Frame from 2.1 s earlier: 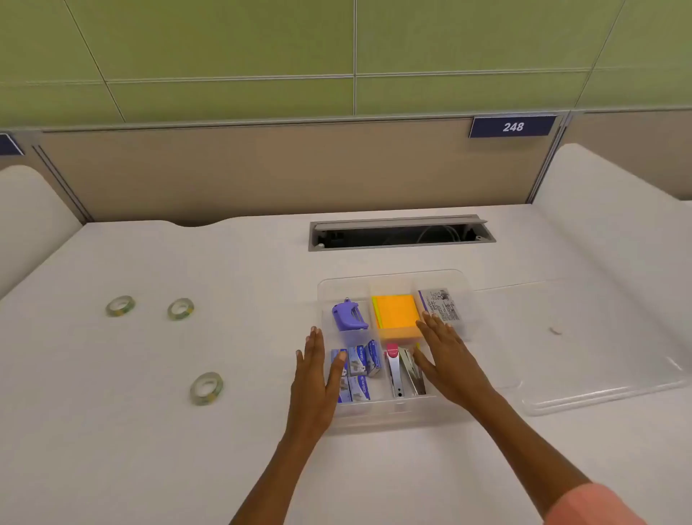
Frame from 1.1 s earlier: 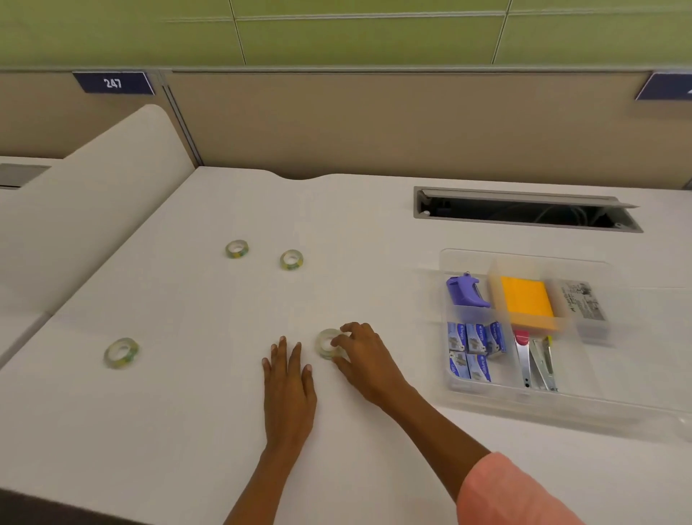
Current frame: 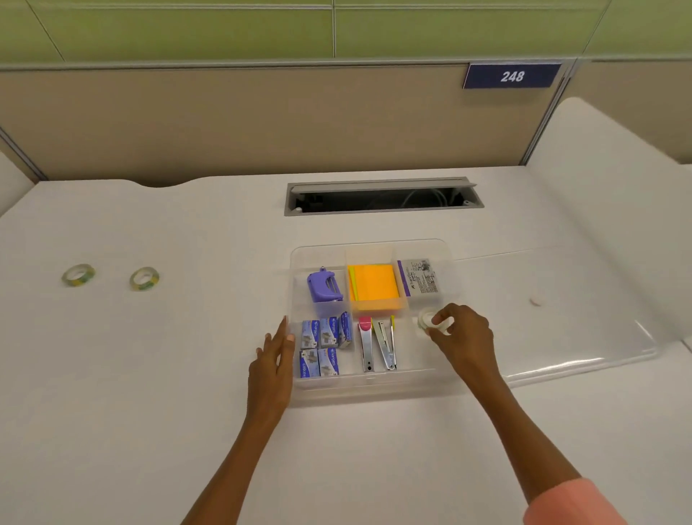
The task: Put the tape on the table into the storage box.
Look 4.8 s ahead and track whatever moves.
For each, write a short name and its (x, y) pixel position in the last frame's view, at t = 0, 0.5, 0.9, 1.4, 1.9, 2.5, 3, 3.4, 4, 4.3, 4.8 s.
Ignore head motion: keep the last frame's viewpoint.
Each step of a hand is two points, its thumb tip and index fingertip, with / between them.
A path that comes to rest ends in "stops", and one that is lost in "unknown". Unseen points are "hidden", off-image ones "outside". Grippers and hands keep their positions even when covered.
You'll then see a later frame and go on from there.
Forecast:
clear tape roll: (144, 278) (144, 278) (144, 278) (144, 278) (144, 278) (167, 301) (249, 292) (422, 304) (433, 349) stops
left hand: (289, 337)/(284, 318) (289, 338)/(286, 320) (271, 336)/(275, 316) (171, 332)/(166, 310) (133, 335)/(117, 315) (135, 335)/(120, 317) (203, 321)/(187, 296) (301, 323)/(286, 296) (302, 326)/(287, 298) (302, 326)/(286, 298) (293, 325)/(280, 299)
right hand: (424, 326)/(436, 322) (416, 332)/(425, 319) (415, 318)/(420, 302) (250, 292)/(249, 279) (162, 290)/(150, 272) (159, 310)/(170, 298) (245, 307)/(259, 274) (410, 323)/(428, 289) (425, 365)/(438, 346) (425, 366)/(436, 346) (416, 336)/(423, 321)

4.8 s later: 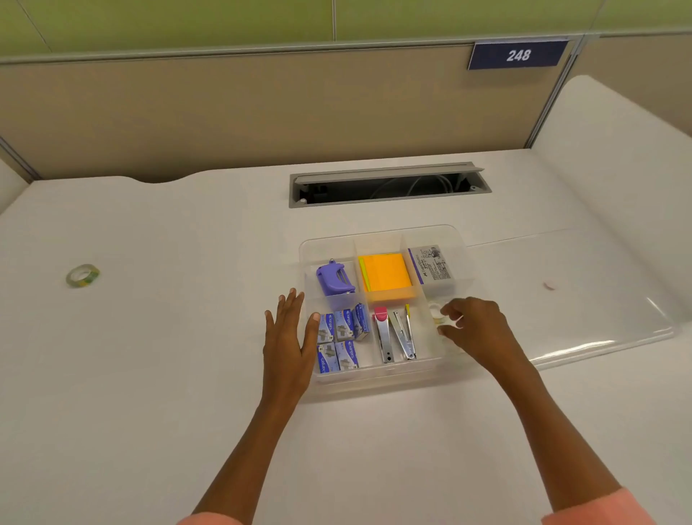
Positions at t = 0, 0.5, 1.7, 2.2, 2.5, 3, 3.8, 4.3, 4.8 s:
clear tape roll: (82, 275) (82, 275) (91, 284) (157, 312) (257, 285) (456, 286) (463, 308) (458, 309) (458, 309)
left hand: (310, 318)/(294, 292) (187, 350)/(167, 329) (64, 359)/(45, 347) (115, 352)/(92, 336) (217, 320)/(197, 296) (334, 314)/(315, 282) (332, 318)/(309, 287) (266, 331)/(243, 301) (85, 412)/(47, 392)
right hand: (434, 325)/(440, 309) (244, 317)/(239, 309) (95, 297)/(99, 279) (148, 324)/(156, 295) (244, 302)/(253, 265) (445, 305)/(459, 275) (450, 321)/(464, 292) (348, 299)/(346, 273) (112, 352)/(96, 342)

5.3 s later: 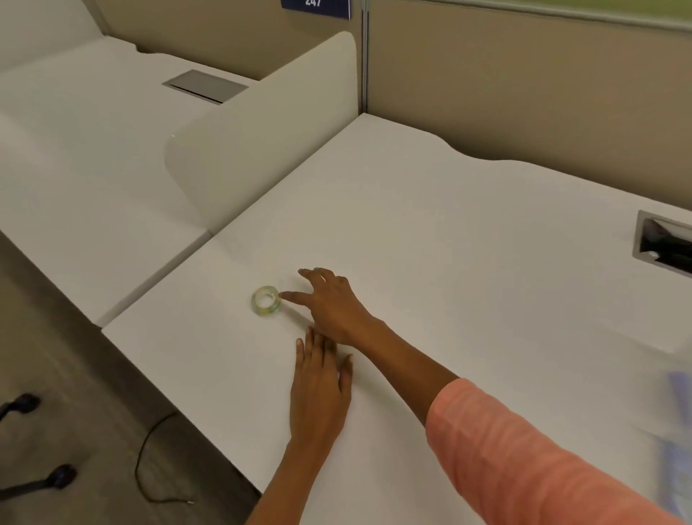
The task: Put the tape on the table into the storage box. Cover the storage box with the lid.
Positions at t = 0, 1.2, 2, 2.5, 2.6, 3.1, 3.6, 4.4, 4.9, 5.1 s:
clear tape roll: (266, 300) (441, 360) outside outside outside outside outside stops
left hand: (347, 354)/(327, 324) (409, 374)/(392, 337) outside outside outside outside outside outside outside outside
right hand: (322, 308)/(285, 288) (441, 375)/(451, 356) outside outside outside outside outside outside outside outside

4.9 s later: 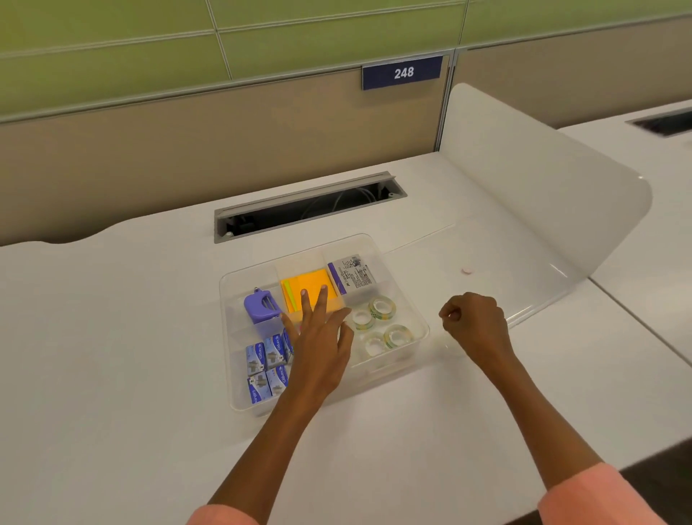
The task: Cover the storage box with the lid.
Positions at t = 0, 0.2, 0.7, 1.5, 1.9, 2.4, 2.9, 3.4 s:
clear plastic lid: (476, 276) (475, 276) (468, 228) (302, 260) (316, 298) (320, 305) stops
left hand: (343, 319)/(349, 306) (329, 322)/(339, 309) (306, 320)/(307, 299) (171, 308)/(187, 303) (222, 348)/(206, 331) (223, 357)/(215, 338) (224, 366)/(216, 344) (218, 348)/(213, 330)
right hand: (449, 322)/(442, 321) (434, 347)/(441, 339) (505, 275)/(499, 267) (395, 247)/(404, 241) (401, 292)/(405, 290) (415, 307)/(418, 304) (420, 328)/(419, 326) (397, 303)/(413, 285)

